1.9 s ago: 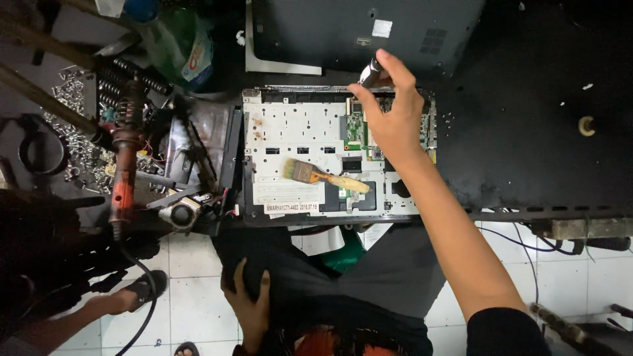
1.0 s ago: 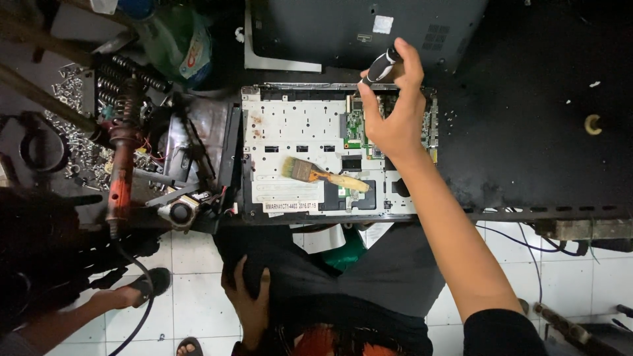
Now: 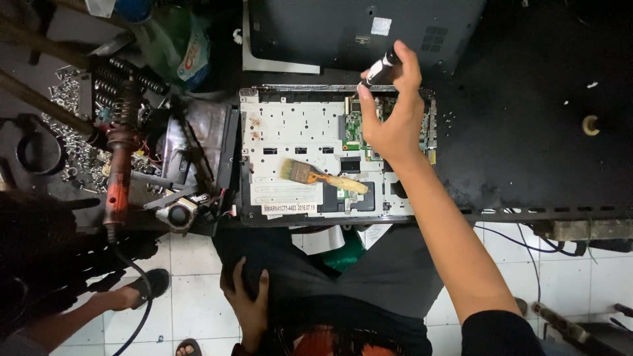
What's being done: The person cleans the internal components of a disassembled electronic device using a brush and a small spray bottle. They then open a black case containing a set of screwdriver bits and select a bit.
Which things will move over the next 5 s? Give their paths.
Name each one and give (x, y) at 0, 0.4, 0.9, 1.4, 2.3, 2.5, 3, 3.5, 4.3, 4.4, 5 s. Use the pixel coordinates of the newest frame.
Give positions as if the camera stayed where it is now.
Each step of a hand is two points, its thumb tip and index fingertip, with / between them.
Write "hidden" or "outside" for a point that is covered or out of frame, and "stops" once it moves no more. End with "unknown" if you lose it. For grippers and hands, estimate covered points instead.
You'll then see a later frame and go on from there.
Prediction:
black and white screwdriver: (379, 69) (376, 71) (374, 73) (371, 75) (372, 75) (371, 76) (390, 69) (500, 123) (488, 258) (456, 262) (451, 263)
left hand: (264, 274)/(244, 258) (263, 273)/(243, 258) (265, 272)/(243, 258) (265, 274)/(243, 258) (264, 274)/(243, 259) (264, 273)/(243, 258) (264, 273)/(243, 259) (342, 261)/(351, 258) (471, 135)/(465, 131) (466, 129)/(461, 125) (472, 121)/(465, 116)
right hand: (364, 86)/(397, 48) (354, 85)/(395, 53) (357, 86)/(391, 53) (356, 89)/(385, 54) (350, 90)/(388, 56) (344, 89)/(386, 54) (367, 81)/(417, 48) (449, 130)/(571, 95) (464, 256)/(523, 257) (434, 266)/(479, 258) (430, 264)/(473, 259)

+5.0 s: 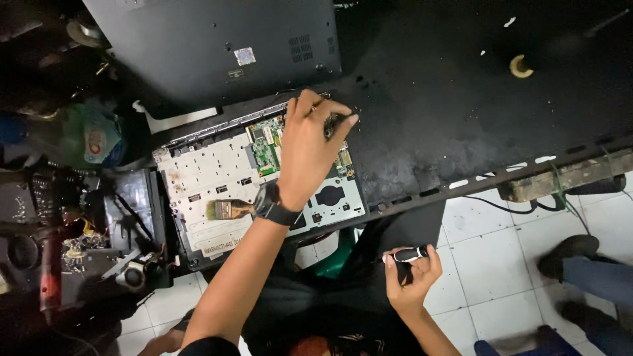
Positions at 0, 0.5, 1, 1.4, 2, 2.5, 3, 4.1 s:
black and white screwdriver: (408, 255) (392, 159) (337, 72) (341, 71) (340, 67) (336, 65) (323, 77) (328, 79)
left hand: (353, 118)/(347, 114) (238, 290)/(242, 296) (250, 305)/(239, 300) stops
right hand: (389, 260)/(425, 247) (367, 151)/(420, 147) (326, 79)/(355, 48) (326, 78)/(359, 45) (327, 75)/(357, 41) (324, 74)/(353, 35) (318, 89)/(329, 55) (317, 89)/(327, 58)

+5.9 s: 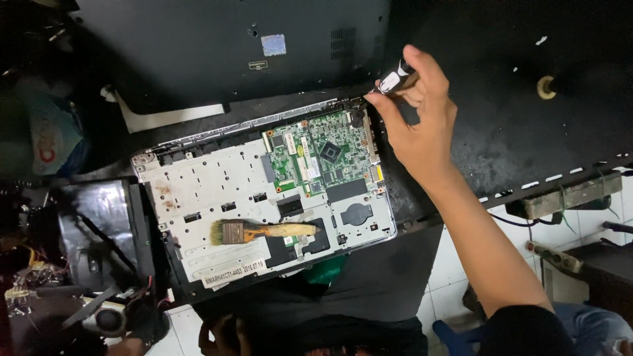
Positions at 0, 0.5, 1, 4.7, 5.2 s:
right hand: (369, 97)/(407, 54) (373, 99)/(416, 59) (380, 99)/(425, 60) (389, 95)/(413, 63) (376, 98)/(421, 55)

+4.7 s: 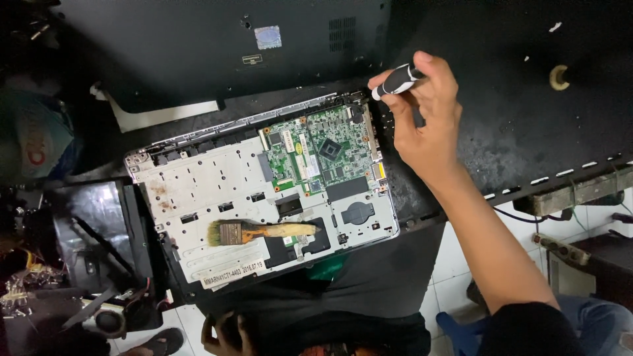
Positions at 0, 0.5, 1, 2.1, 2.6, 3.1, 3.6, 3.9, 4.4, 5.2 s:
black and white screwdriver: (395, 82) (399, 77) (403, 78) (403, 79) (400, 83) (398, 81) (403, 78) (399, 79) (398, 83) (500, 177)
right hand: (391, 92)/(417, 58) (377, 94)/(425, 49) (382, 100)/(422, 51) (375, 97)/(425, 61) (380, 98)/(422, 59) (377, 100)/(422, 57) (375, 94)/(425, 56) (377, 96)/(418, 54) (387, 97)/(416, 59) (488, 185)/(551, 145)

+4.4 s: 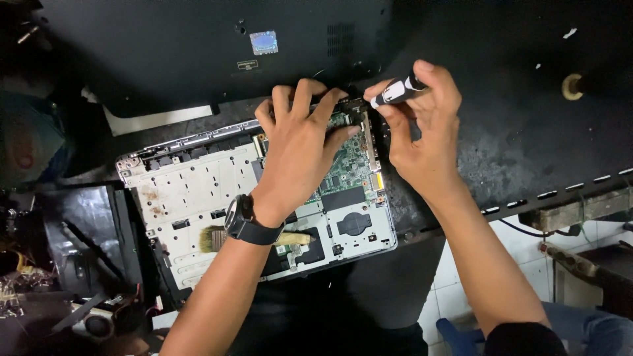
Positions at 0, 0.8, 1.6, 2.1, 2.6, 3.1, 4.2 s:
black and white screwdriver: (398, 91) (503, 195) (532, 234) (396, 266) outside outside outside
flat black bit case: (85, 247) (85, 247) (85, 247) (85, 247) (85, 247) (85, 247) (117, 328)
left hand: (354, 126)/(340, 95) (355, 126)/(345, 94) (354, 112)/(338, 105) (331, 272)/(344, 232) outside outside outside
right hand: (386, 104)/(416, 67) (490, 204)/(560, 162) (508, 245)/(604, 194) (385, 289)/(396, 257) (354, 340)/(344, 330) (317, 355)/outside (118, 311)/(75, 313)

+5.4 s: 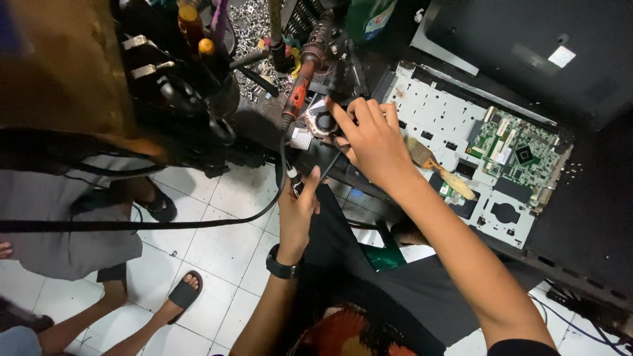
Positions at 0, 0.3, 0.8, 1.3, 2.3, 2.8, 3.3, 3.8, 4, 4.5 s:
black and white screwdriver: (297, 184) (296, 182) (296, 183) (297, 183) (263, 219) (260, 222) (304, 210) (361, 196) (383, 195) (445, 202)
flat black bit case: (318, 158) (313, 157) (308, 164) (311, 156) (303, 179) (294, 189) (304, 201) (401, 229) (431, 217) (445, 242)
small laptop cooling fan: (322, 121) (319, 120) (317, 112) (324, 118) (336, 110) (341, 109) (348, 106) stops
left hand: (318, 165)/(321, 165) (316, 169)/(315, 165) (315, 169)/(303, 158) (315, 171)/(312, 166) (278, 209)/(287, 230) (268, 217)/(271, 229) (269, 213)/(280, 233) (374, 199)/(399, 210) (400, 200)/(400, 216) (445, 217)/(461, 215)
right hand: (341, 138)/(333, 107) (317, 155)/(323, 123) (310, 145)/(321, 145) (319, 144)/(336, 116) (332, 133)/(342, 104) (331, 125)/(345, 97) (413, 136)/(404, 117) (518, 253)/(517, 243) (561, 268)/(535, 239) (477, 258)/(458, 253)

